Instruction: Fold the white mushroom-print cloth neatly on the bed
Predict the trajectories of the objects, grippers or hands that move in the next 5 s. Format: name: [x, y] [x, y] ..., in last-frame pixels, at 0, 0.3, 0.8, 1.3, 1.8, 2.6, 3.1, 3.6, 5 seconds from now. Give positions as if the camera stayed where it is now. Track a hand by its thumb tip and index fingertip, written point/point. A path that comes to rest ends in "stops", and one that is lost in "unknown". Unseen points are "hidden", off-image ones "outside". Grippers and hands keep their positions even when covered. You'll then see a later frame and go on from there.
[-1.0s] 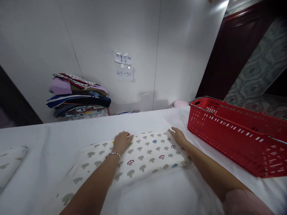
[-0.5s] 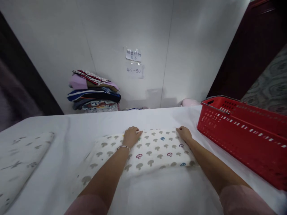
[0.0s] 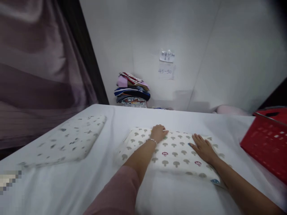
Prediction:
white mushroom-print cloth: [175, 153] [175, 153] [171, 150] [171, 150] [172, 150] [172, 151] [172, 151] [173, 152] [169, 151]
left hand: [168, 131]/[165, 131] [150, 127]/[150, 124] [128, 137]/[125, 141] [127, 140]/[125, 141] [122, 146]/[121, 145] [136, 129]/[132, 131] [133, 131]/[131, 132] [148, 134]/[149, 129] [153, 129]/[151, 130]

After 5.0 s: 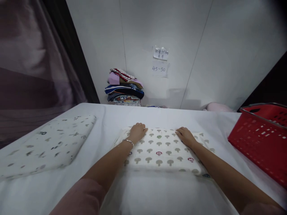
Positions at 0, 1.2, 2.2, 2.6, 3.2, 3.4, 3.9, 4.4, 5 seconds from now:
white mushroom-print cloth: [164, 150] [165, 149] [165, 148] [166, 148] [165, 147] [165, 149] [171, 153] [141, 143] [135, 146]
left hand: [147, 129]/[145, 130] [153, 126]/[149, 130] [153, 124]/[150, 126] [150, 124]/[147, 127] [161, 149]/[161, 140] [162, 152]/[161, 142] [171, 146]/[170, 142] [113, 129]/[129, 135] [119, 144]/[120, 143]
right hand: [176, 132]/[175, 132] [187, 134]/[188, 133] [188, 129]/[192, 132] [192, 129]/[196, 129] [207, 148]/[209, 148] [211, 149]/[209, 152] [218, 145]/[209, 148] [116, 135]/[122, 132] [125, 158]/[122, 149]

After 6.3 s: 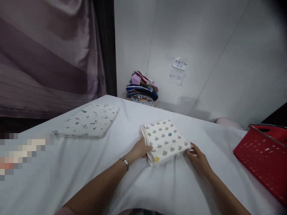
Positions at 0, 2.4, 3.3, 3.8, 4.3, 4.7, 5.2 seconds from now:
white mushroom-print cloth: [165, 141] [177, 144] [178, 146] [176, 145] [184, 156] [186, 156] [187, 156]
left hand: [152, 148]/[148, 142] [159, 147]/[155, 142] [157, 148]/[157, 139] [155, 143]/[154, 141] [165, 158]/[163, 160] [162, 140]/[159, 131] [165, 135]/[165, 129]
right hand: [189, 151]/[191, 142] [173, 167]/[172, 156] [164, 158]/[164, 143] [165, 156]/[159, 148] [189, 185]/[179, 175] [173, 181]/[170, 160] [172, 183]/[169, 162]

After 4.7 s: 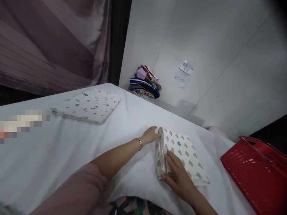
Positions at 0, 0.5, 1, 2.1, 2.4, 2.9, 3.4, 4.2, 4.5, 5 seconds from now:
white mushroom-print cloth: [181, 153] [181, 154] [181, 152] [180, 151] [180, 151] [180, 142] [176, 147] [162, 146] [148, 135] [144, 134]
left hand: [159, 136]/[157, 128] [162, 132]/[163, 127] [160, 133]/[164, 129] [159, 129]/[162, 127] [160, 134]/[162, 126] [164, 136]/[161, 124] [164, 136]/[161, 127] [147, 140]/[148, 131] [130, 119]/[132, 112] [131, 117]/[129, 114]
right hand: [166, 174]/[166, 155] [164, 176]/[164, 157] [171, 173]/[169, 156] [170, 174]/[170, 158] [177, 168]/[172, 159] [201, 110]/[199, 113] [189, 141]/[190, 139] [185, 150]/[184, 143] [182, 145]/[179, 142] [179, 129]/[180, 128]

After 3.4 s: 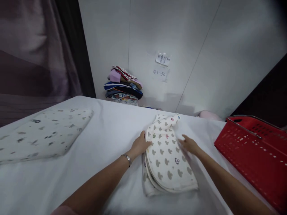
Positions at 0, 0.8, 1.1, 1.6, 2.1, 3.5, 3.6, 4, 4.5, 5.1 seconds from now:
white mushroom-print cloth: [167, 150] [149, 157] [131, 148] [129, 147] [130, 148] [129, 149] [129, 150] [129, 150] [153, 182] [152, 182]
left hand: [150, 143]/[147, 133] [128, 156]/[131, 143] [105, 136]/[108, 126] [105, 133]/[104, 129] [103, 135]/[106, 134] [99, 152]/[104, 149] [100, 151]/[105, 149] [95, 164]/[103, 162] outside outside
right hand: [179, 139]/[181, 135] [176, 152]/[173, 144] [172, 147]/[169, 144] [168, 127]/[169, 125] [166, 124]/[165, 121] [161, 119]/[161, 117] unknown

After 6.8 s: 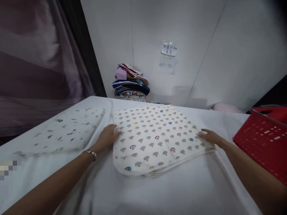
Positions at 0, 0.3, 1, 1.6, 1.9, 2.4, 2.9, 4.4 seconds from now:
white mushroom-print cloth: [156, 135] [156, 133] [152, 142] [153, 140] stops
left hand: [121, 132]/[118, 126] [141, 179]/[144, 166] [147, 187]/[151, 176] [168, 177]/[168, 173] [168, 176]/[169, 172] [165, 175]/[167, 174] [164, 174]/[165, 175] [157, 177]/[164, 175]
right hand: [198, 134]/[200, 130] [206, 141]/[207, 136] [213, 162]/[209, 156] [230, 164]/[225, 165] [218, 164]/[220, 169] [225, 166]/[225, 170] [221, 166]/[223, 172] [227, 165]/[230, 169]

